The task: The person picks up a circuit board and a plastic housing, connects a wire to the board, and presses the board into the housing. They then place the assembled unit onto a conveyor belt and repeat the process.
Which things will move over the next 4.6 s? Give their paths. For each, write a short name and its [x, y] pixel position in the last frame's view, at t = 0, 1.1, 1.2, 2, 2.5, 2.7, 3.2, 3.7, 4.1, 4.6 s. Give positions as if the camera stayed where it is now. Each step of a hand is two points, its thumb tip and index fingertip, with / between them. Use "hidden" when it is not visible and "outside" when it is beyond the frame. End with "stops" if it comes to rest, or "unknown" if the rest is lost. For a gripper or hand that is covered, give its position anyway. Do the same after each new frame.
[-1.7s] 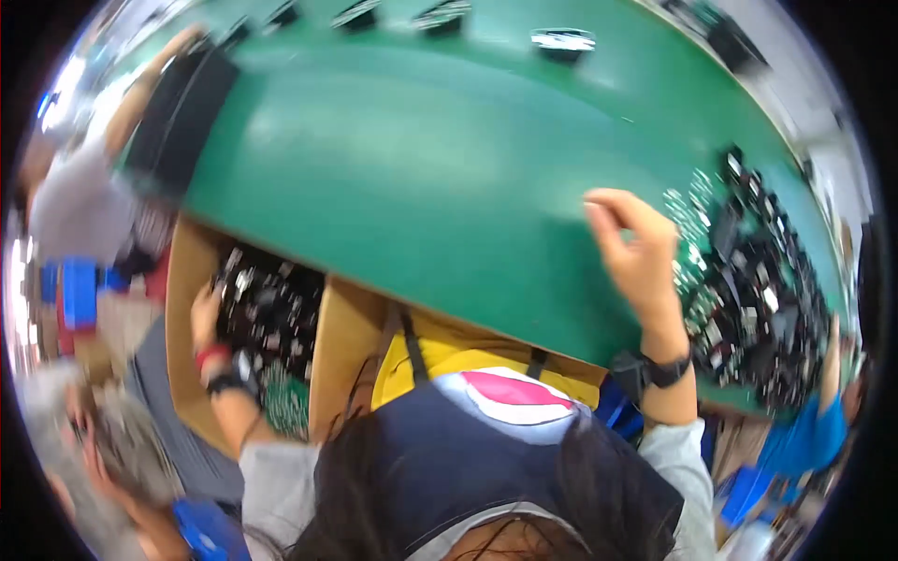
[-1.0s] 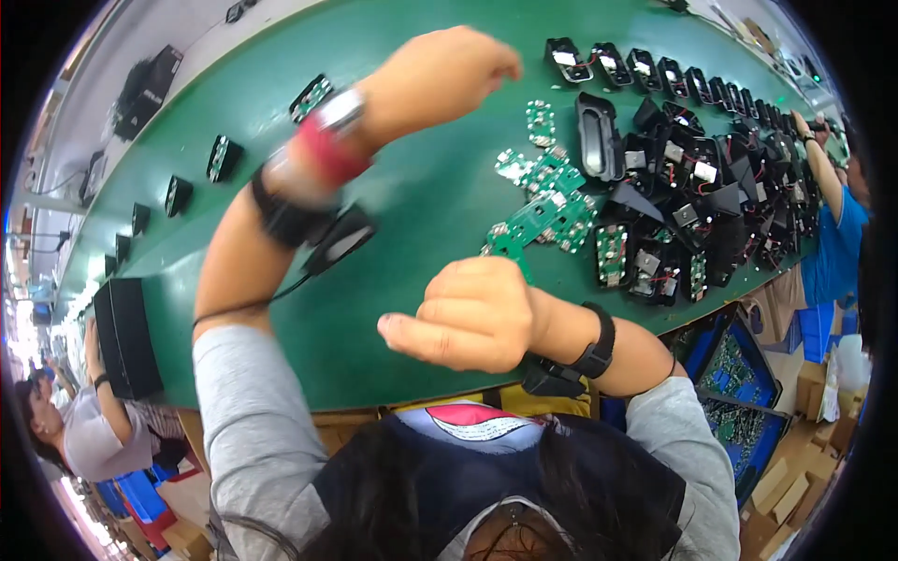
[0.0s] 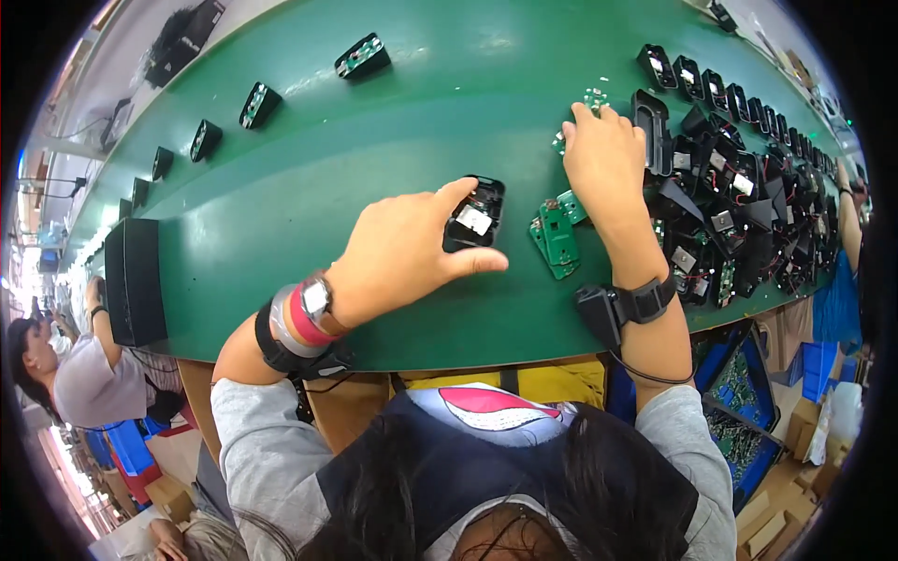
black plastic housing: [474, 215] [463, 222] [463, 222] [459, 220] [455, 235] [452, 232] [470, 227] stops
green circuit board: [593, 109] [474, 183] [473, 181] [469, 178] [461, 196] [462, 196] [465, 194] [473, 186] stops
left hand: [488, 253]/[465, 181] [461, 186]/[450, 99] [463, 187]/[450, 98] [435, 188]/[447, 105] [463, 181]/[454, 127] [461, 173]/[456, 134] [463, 160]/[476, 153] [480, 231]/[483, 154] [476, 224]/[483, 153] [463, 230]/[492, 151]
right hand: [572, 130]/[582, 113] [494, 162]/[507, 162] [493, 162]/[507, 164] [480, 197]/[498, 209] [479, 193]/[478, 169] [477, 192]/[477, 172] [479, 189]/[476, 172] [492, 185]/[500, 137] stops

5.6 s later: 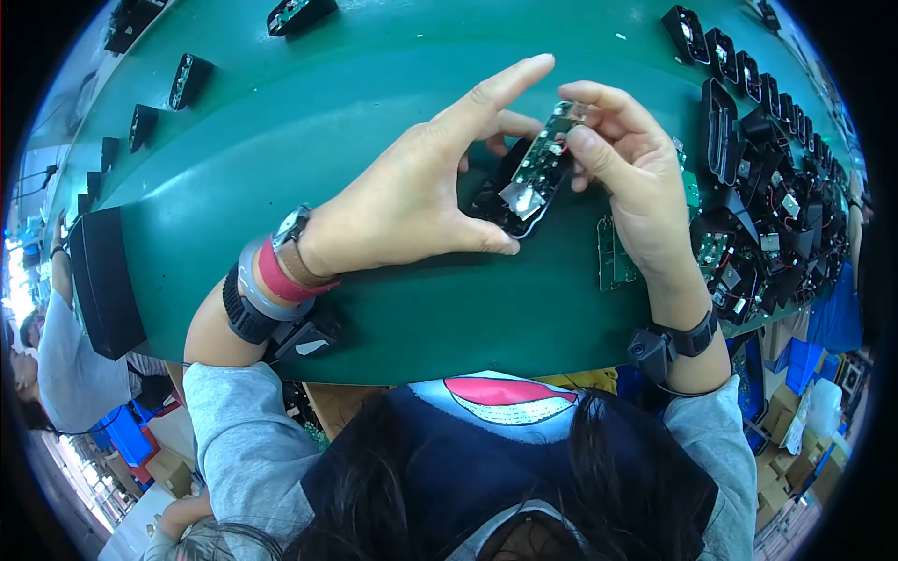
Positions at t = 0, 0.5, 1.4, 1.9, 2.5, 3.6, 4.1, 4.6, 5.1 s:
black plastic housing: [516, 191] [525, 185] [540, 193] [532, 184] [547, 170] [530, 176] [529, 135] [510, 73] outside
green circuit board: [546, 151] [557, 136] [539, 173] [533, 167] [554, 168] [529, 175] [526, 136] [509, 73] outside
left hand: [512, 258]/[539, 63] [518, 235]/[535, 38] [542, 236]/[529, 68] [524, 229]/[542, 113] [538, 226]/[535, 89] [502, 218]/[520, 174] [496, 169]/[509, 143] [484, 108]/[488, 69] [417, 8]/outside
right hand: [574, 134]/[558, 89] [584, 132]/[573, 78] [560, 154]/[552, 140] [551, 156]/[549, 130] [563, 144]/[543, 116] [562, 222]/[555, 195] [536, 162]/[505, 126] [547, 149]/[538, 88] [529, 171]/[528, 130]

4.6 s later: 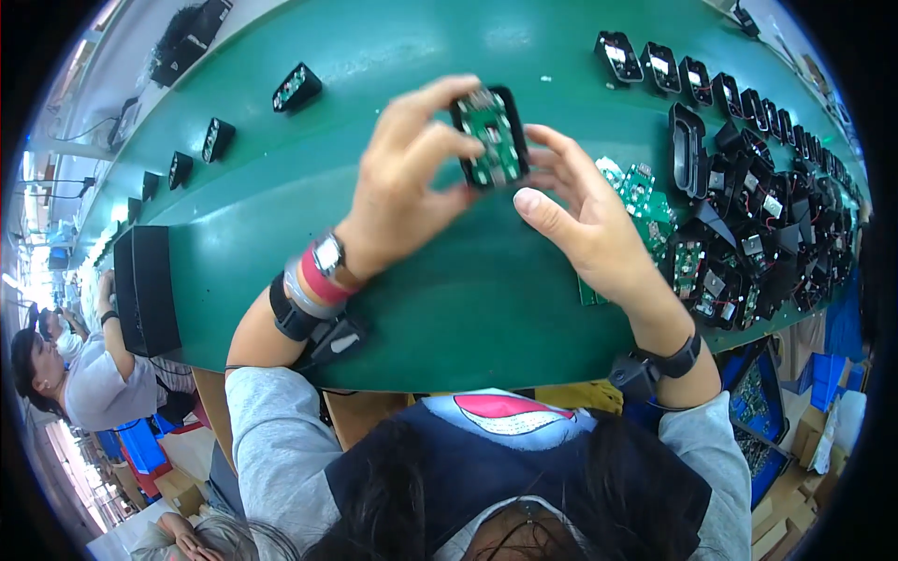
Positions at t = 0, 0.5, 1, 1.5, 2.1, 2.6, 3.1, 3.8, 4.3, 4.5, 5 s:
black plastic housing: [490, 137] [421, 53] stops
green circuit board: [488, 137] [419, 48] stops
black plastic housing: [619, 58] [619, 58] [609, 60] [538, 105] [529, 216] stops
green circuit board: [612, 177] [612, 177] [612, 177] [597, 172] [540, 153] [519, 198] [520, 188] [525, 192] [521, 194] [523, 197] [527, 198]
left hand: [473, 168]/[468, 138] [420, 81]/[389, 65] [591, 52]/[619, 33] [526, 131]/[520, 82] [533, 181]/[529, 152] [508, 184]/[525, 191] [515, 175]/[524, 154] [534, 221]/[534, 161] [534, 248]/[523, 166] [533, 252]/[522, 164] [528, 253]/[539, 147]
right hand: [516, 196]/[514, 146] [510, 215]/[505, 182] [514, 294]/[508, 293] [601, 188]/[605, 151] [566, 161]/[557, 144] [556, 203]/[553, 187] [542, 196]/[563, 140] [540, 191]/[533, 175] [546, 203]/[542, 187] [548, 209]/[546, 174] [550, 204]/[564, 153]

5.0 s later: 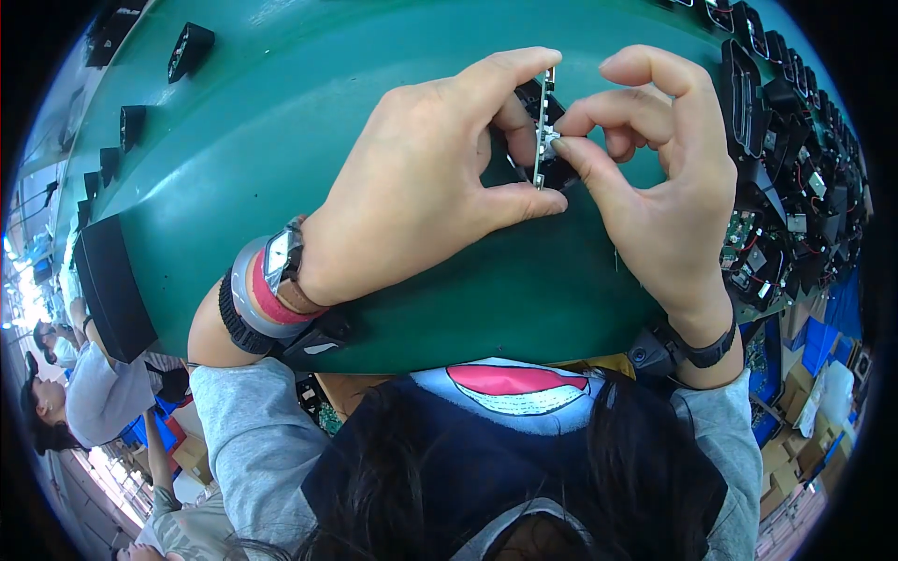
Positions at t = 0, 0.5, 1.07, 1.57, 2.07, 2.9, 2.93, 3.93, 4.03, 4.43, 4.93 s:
black plastic housing: [542, 137] [542, 137] [537, 147] [560, 156] [560, 150] [550, 160] [548, 157] outside outside outside outside
green circuit board: [544, 129] [551, 134] [538, 118] [560, 140] [561, 144] [551, 160] [549, 158] outside outside outside outside
left hand: [542, 205]/[562, 57] [527, 209]/[589, 73] [543, 193]/[528, 5] [542, 202]/[542, 18] [539, 206]/[544, 138] [519, 213]/[526, 155] [517, 213]/[524, 155] outside outside [561, 16]/outside [604, 246]/[650, 226]
right hand: [575, 139]/[606, 69] [574, 143]/[608, 56] [564, 131]/[563, 60] [571, 108]/[549, 81] [559, 112]/[550, 98] [551, 120]/[547, 94] [552, 118]/[547, 94] [568, 114]/[570, 72] [553, 126]/[550, 89] [712, 258]/[750, 289] unknown

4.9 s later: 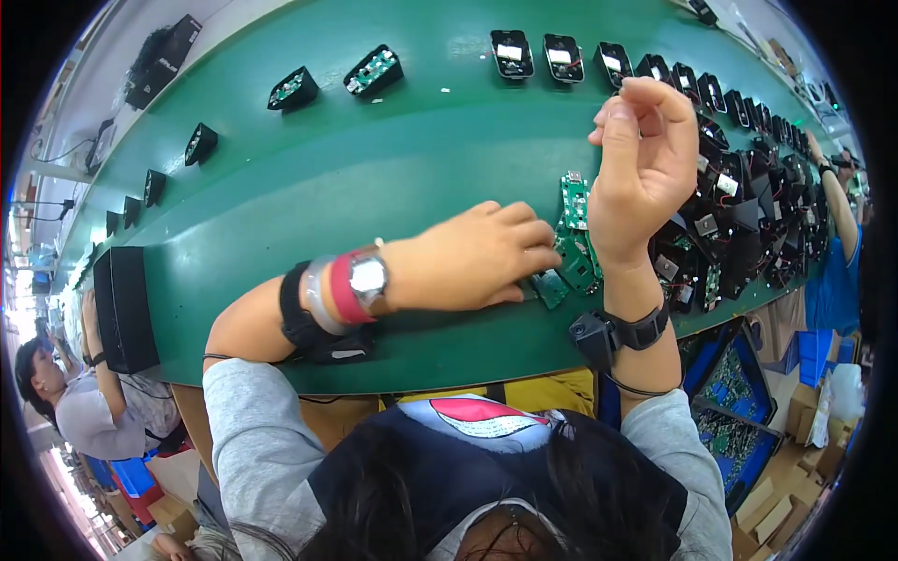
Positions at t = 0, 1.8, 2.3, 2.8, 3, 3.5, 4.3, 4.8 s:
black plastic housing: [512, 55] [428, 232] [437, 228] stops
green circuit board: [544, 282] [408, 163] [450, 209] [451, 205] [454, 205] [460, 199] [467, 195] [457, 190]
left hand: [519, 286]/[555, 263] [392, 165]/[404, 162] [448, 185]/[461, 172] [451, 177]/[444, 178] [448, 173]/[456, 171] [464, 241]/[469, 164] [473, 236]/[474, 161] [464, 231]/[471, 151]
right hand: [622, 106]/[631, 84] [457, 235]/[455, 223] [473, 210]/[462, 199] [475, 187]/[468, 163] [465, 204]/[461, 181] [460, 197]/[456, 178] [470, 187]/[471, 175] [478, 198]/[478, 188]

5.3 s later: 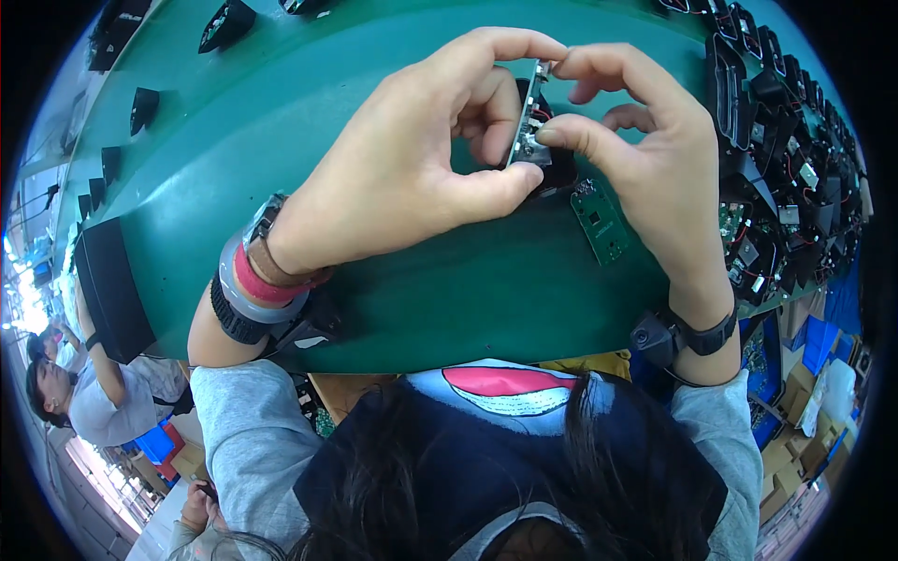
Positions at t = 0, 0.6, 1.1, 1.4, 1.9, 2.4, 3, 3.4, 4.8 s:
black plastic housing: [544, 157] [528, 161] [505, 160] [494, 136] [520, 134] [538, 152] [494, 132] [527, 138] [512, 135]
green circuit board: [530, 115] [526, 118] [533, 153] [528, 143] [524, 129] [540, 147] [549, 132] [546, 140] [512, 135]
left hand: [525, 175]/[555, 64] [540, 215]/[512, 34] [518, 202]/[500, 37] [516, 181]/[495, 20] [514, 185]/[505, 30] [503, 204]/[526, 131] [514, 191]/outside [525, 171]/[500, 11] [497, 185]/[487, 129]
right hand: [556, 123]/[555, 71] [563, 101]/[533, 75] [550, 113]/[516, 89] [538, 120]/[520, 88] [540, 105]/[528, 81] [543, 127]/[533, 102] [568, 97]/[560, 73] [535, 95]/[529, 83] [594, 81]/[573, 89]

